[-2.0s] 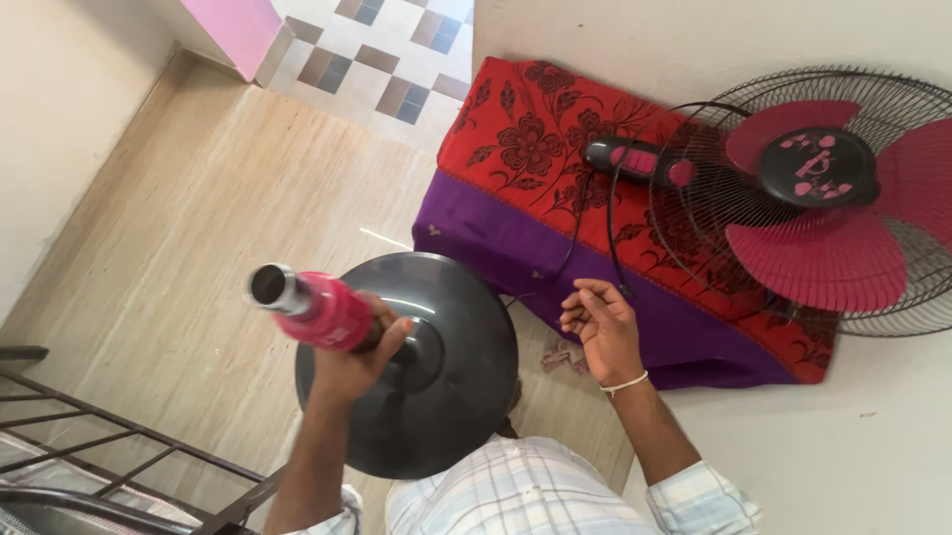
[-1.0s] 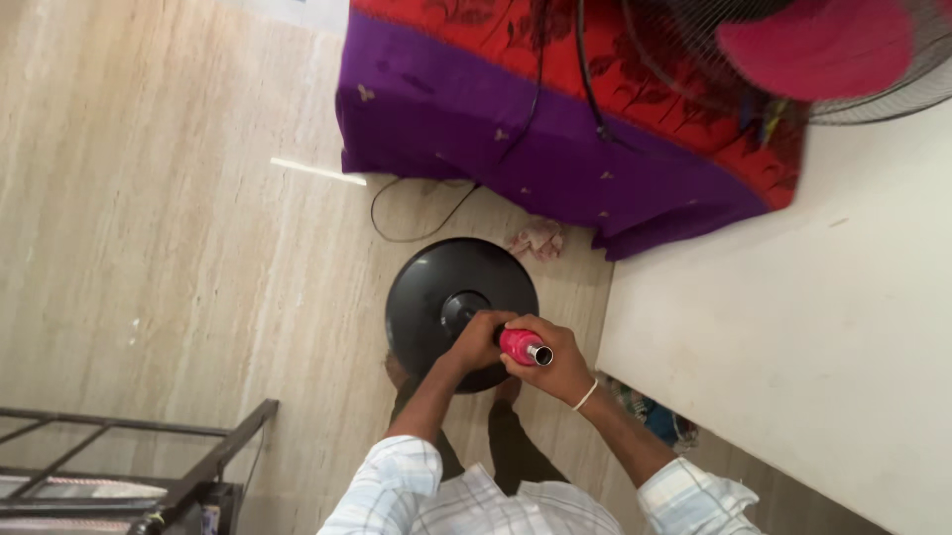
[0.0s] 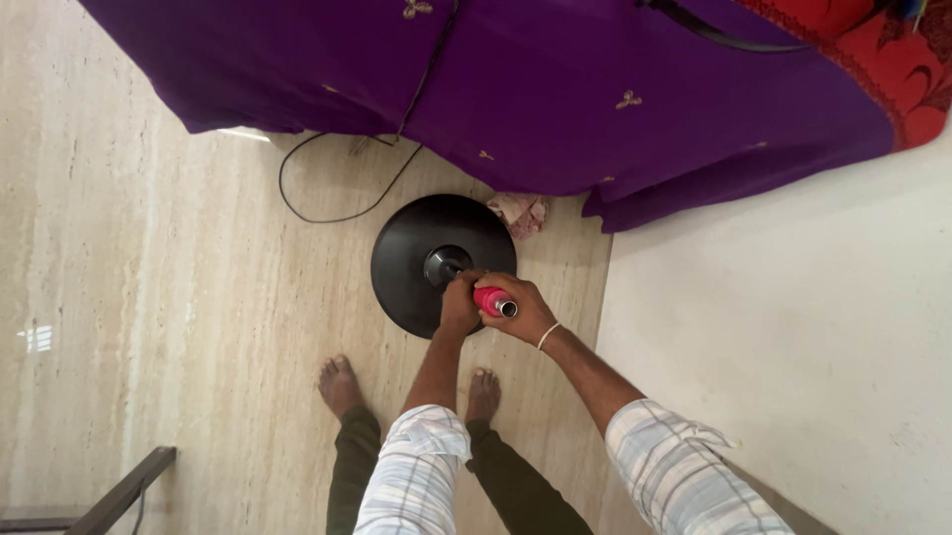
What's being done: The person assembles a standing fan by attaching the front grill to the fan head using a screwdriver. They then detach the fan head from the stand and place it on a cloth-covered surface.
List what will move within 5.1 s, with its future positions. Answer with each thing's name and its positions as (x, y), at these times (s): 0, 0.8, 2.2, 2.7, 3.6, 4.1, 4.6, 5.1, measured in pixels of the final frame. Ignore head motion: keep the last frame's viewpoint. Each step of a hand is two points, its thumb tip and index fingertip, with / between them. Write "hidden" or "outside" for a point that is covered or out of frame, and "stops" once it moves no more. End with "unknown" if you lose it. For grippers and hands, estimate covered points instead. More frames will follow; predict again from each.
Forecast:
fan stand with round black base and pink collar: (455, 272) (507, 214) stops
left hand: (488, 287)/(486, 274) (517, 281)/(506, 244) outside outside outside outside outside outside
right hand: (482, 316)/(479, 285) (551, 308)/(553, 284) outside unknown

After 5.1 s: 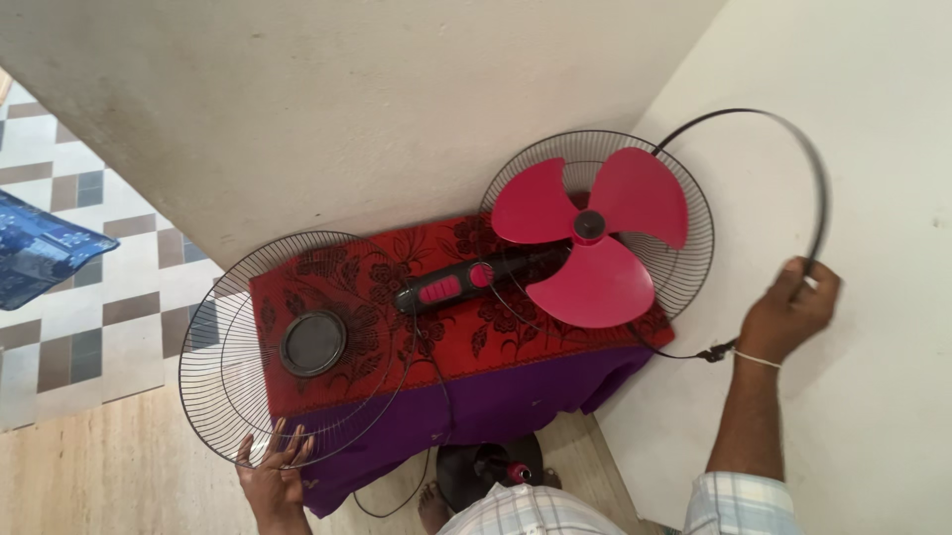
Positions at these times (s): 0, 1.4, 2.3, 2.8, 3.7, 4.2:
black wire front fan grill: (314, 343) (305, 344) (313, 350) (307, 358) (236, 375) (220, 376)
black plastic grill rim ring: (714, 235) (620, 304) (289, 391) (284, 397) (205, 426) (182, 430)
left hand: (286, 448)/(247, 435) (294, 450)/(253, 446) (301, 459)/(285, 455) (280, 472)/(274, 465) (213, 504)/(214, 469) (169, 504)/(178, 466)
right hand: (797, 267)/(798, 265) (771, 324)/(760, 318) (396, 418)/(395, 416) (398, 380)/(403, 358) (506, 253)/(503, 249) (515, 250)/(509, 246)

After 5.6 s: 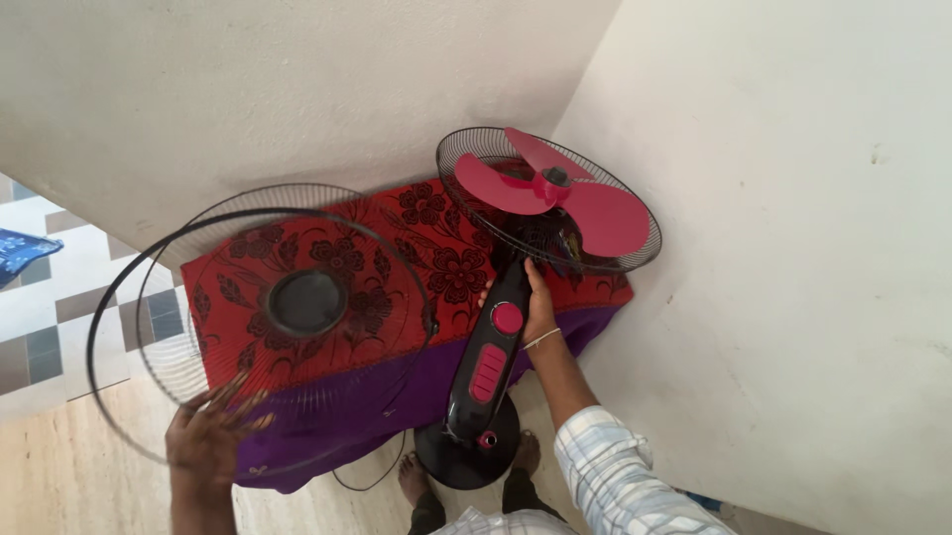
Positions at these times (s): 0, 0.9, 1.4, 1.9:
black wire front fan grill: (306, 303) (402, 271) stops
black plastic grill rim ring: (260, 339) (386, 269) (402, 277) (402, 277)
fan head with pink blades: (541, 215) (571, 214) (566, 213) (566, 199)
left hand: (210, 404)/(218, 388) (247, 344)/(276, 323) (501, 372)/(472, 323) (512, 358)/(480, 319)
right hand: (528, 256)/(500, 275) (547, 268)/(518, 279) (542, 281)/(537, 273) (559, 234)/(554, 240)

